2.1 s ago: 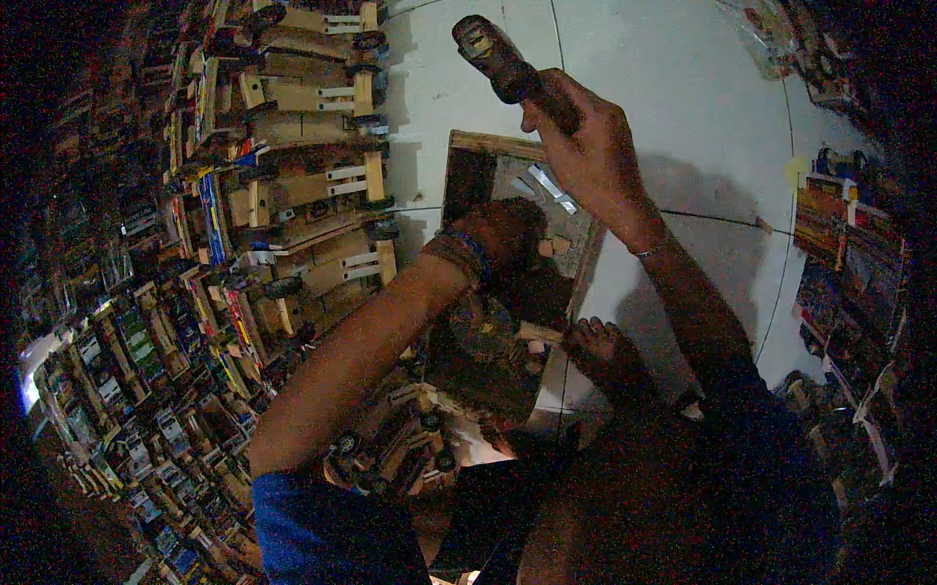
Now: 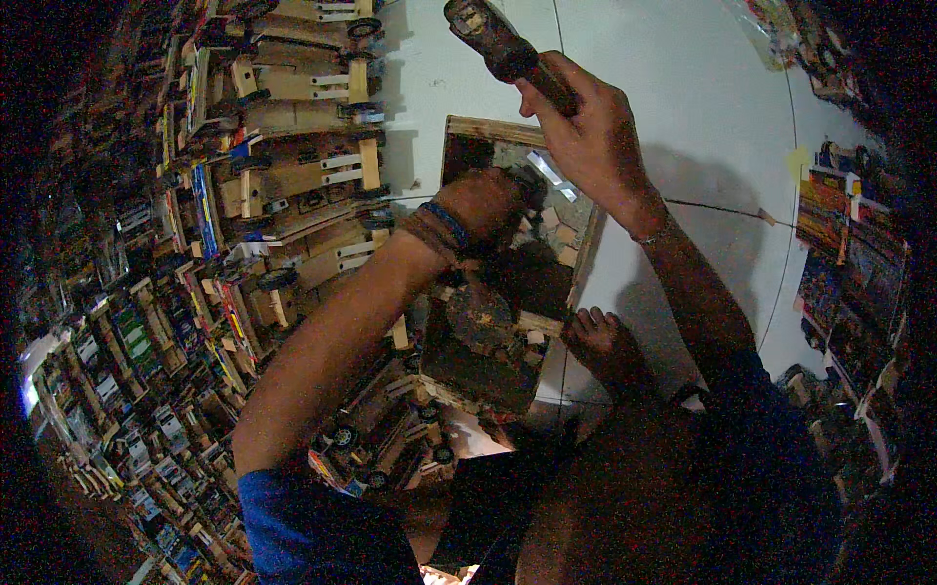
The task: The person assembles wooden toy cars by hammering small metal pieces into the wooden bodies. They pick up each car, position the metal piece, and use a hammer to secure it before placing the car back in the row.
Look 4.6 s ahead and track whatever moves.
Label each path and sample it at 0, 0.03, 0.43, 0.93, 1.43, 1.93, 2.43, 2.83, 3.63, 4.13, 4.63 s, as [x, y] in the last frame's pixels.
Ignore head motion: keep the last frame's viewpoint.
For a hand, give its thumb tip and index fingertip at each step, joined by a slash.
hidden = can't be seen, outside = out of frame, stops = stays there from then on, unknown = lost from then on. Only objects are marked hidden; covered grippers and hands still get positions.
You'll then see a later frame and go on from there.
hammer with wooden handle: [520, 61] [519, 61] [498, 69] [527, 62] [571, 61] [623, 37] [642, 28] [615, 38] [586, 39] [564, 37] [551, 55]
handful of small wood chips: [561, 235] [561, 235] [561, 235] [561, 235] [561, 235] [574, 206] [565, 188] [567, 202] [493, 230] hidden hidden
left hand: [509, 211]/[509, 199] [510, 212]/[511, 199] [422, 404]/[439, 373] [497, 241]/[506, 232] [523, 223]/[526, 217] [575, 247]/[592, 201] [561, 209]/[581, 186] [568, 213]/[588, 194] [522, 259]/[524, 238] [496, 323]/[494, 301] [565, 223]/[570, 203]
right hand: [525, 101]/[524, 78] [525, 101]/[523, 79] [519, 88]/[516, 73] [522, 84]/[527, 82] [536, 92]/[527, 80] [542, 71]/[530, 69] [544, 62]/[534, 66] [532, 71]/[528, 71] [527, 72]/[519, 69] [525, 80]/[520, 74] [522, 80]/[516, 73]

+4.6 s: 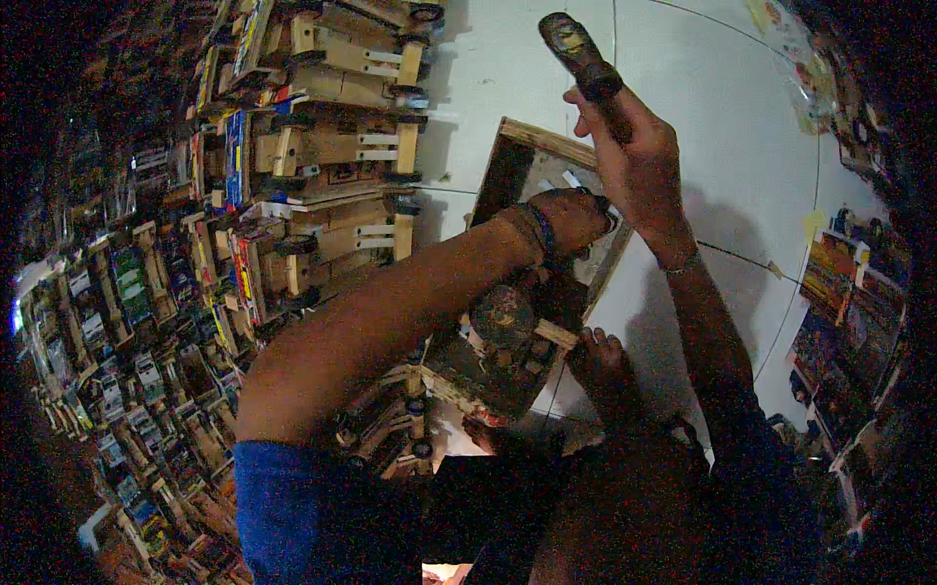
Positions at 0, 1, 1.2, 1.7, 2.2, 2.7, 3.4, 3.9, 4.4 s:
hammer with wooden handle: [594, 79] [633, 38] [634, 34] [653, 42] [637, 127] stops
wooden tool box: [530, 278] [530, 278] [530, 278] [538, 286] [557, 279] [562, 269] [601, 218] [591, 236] [576, 297]
left hand: [584, 247]/[592, 228] [406, 348]/[427, 320] [415, 363]/[438, 336] [457, 377]/[445, 346] [541, 450]/[529, 405] [566, 380]/[558, 337] [533, 356]/[535, 323] [528, 344]/[528, 332] [503, 319]/[500, 313]
right hand: [580, 102]/[574, 93] [596, 104]/[581, 87] [598, 102]/[582, 85] [625, 105]/[612, 77] [609, 120]/[581, 94] [522, 243]/[484, 209] [673, 147]/[677, 115] [631, 169]/[627, 127] [551, 21]/[575, 27]

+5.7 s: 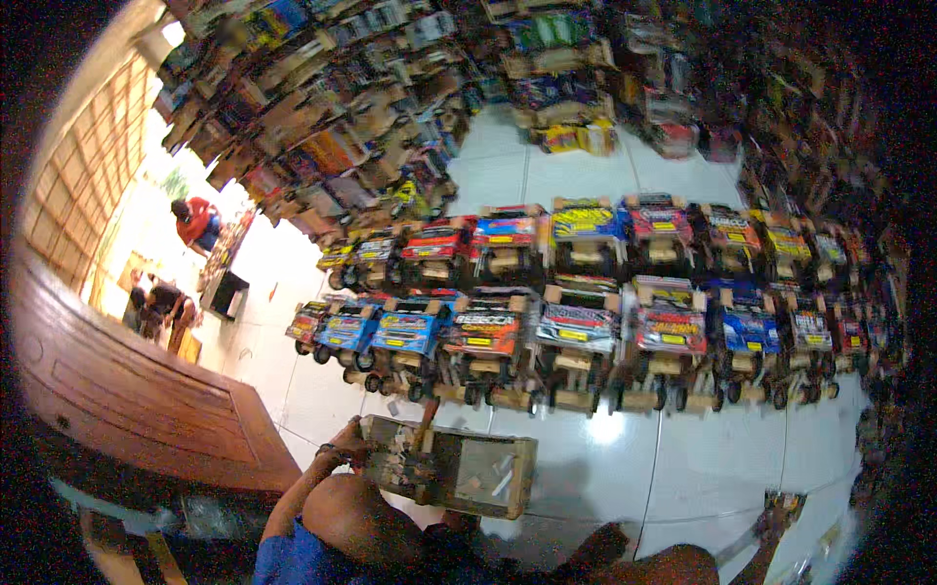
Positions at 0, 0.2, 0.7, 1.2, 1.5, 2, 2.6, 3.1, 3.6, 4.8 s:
wooden tool box: [444, 467] [419, 462] [352, 453] [318, 449] stops
metal staple gun with yellow grip: [783, 506] [775, 513] [788, 481] [390, 292] [240, 331] [250, 348] [295, 303] [316, 302] stops
left hand: [359, 464]/[354, 453] [343, 462]/[337, 451] [290, 426]/[281, 413] [292, 379]/[294, 362] [290, 358]/[295, 333] [238, 344]/[258, 346] [302, 337]/[294, 343] [322, 340]/[325, 336] [326, 344]/[326, 339] [336, 343]/[336, 335]
right hand: [774, 501]/[790, 489] [770, 502]/[791, 483] [774, 515]/[778, 498] [441, 342]/[466, 254] [310, 356]/[312, 326] [297, 325]/[304, 300] [368, 365]/[386, 315] [363, 367]/[386, 323] [364, 368]/[387, 326] [366, 367]/[385, 311]

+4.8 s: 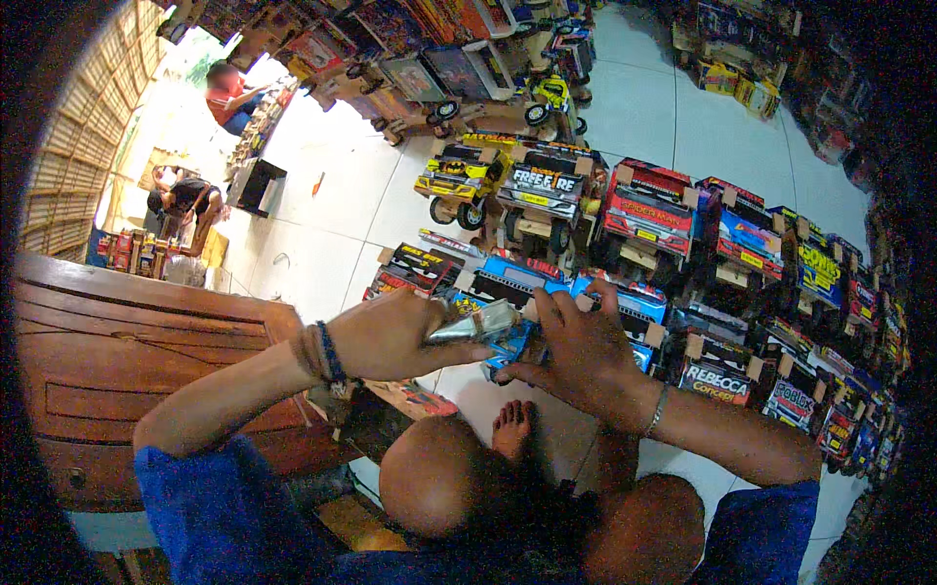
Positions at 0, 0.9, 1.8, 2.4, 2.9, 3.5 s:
metal staple gun with yellow grip: [480, 325] [417, 309] [420, 293] [423, 298] [407, 297] [384, 172]
left hand: [477, 356]/[463, 324] [421, 336]/[399, 317] [431, 325]/[409, 302] [433, 326]/[411, 297] [403, 316]/[377, 295] [387, 196]/[361, 187]
right hand: [509, 379]/[543, 291] [460, 370]/[485, 267] [456, 367]/[480, 268] [458, 364]/[478, 267] [457, 367]/[480, 264] [437, 205]/[444, 124]

